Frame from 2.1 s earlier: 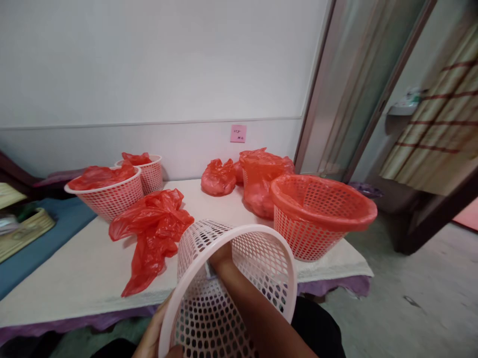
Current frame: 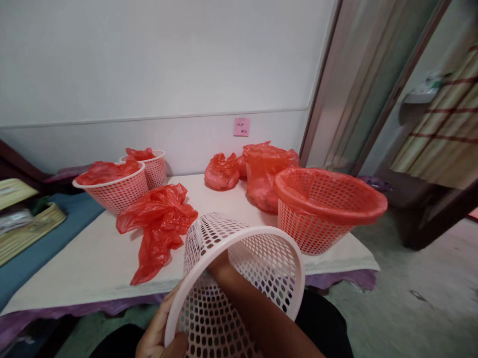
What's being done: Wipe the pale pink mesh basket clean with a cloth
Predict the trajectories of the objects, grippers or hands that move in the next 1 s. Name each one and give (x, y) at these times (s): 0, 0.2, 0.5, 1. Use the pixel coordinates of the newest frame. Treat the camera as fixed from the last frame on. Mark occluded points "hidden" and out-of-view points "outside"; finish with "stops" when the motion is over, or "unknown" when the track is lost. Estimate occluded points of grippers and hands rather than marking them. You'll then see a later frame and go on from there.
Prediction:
pale pink mesh basket: hidden hidden (229, 291) (190, 253)
white and brown cloth: hidden hidden (201, 259) (218, 270)

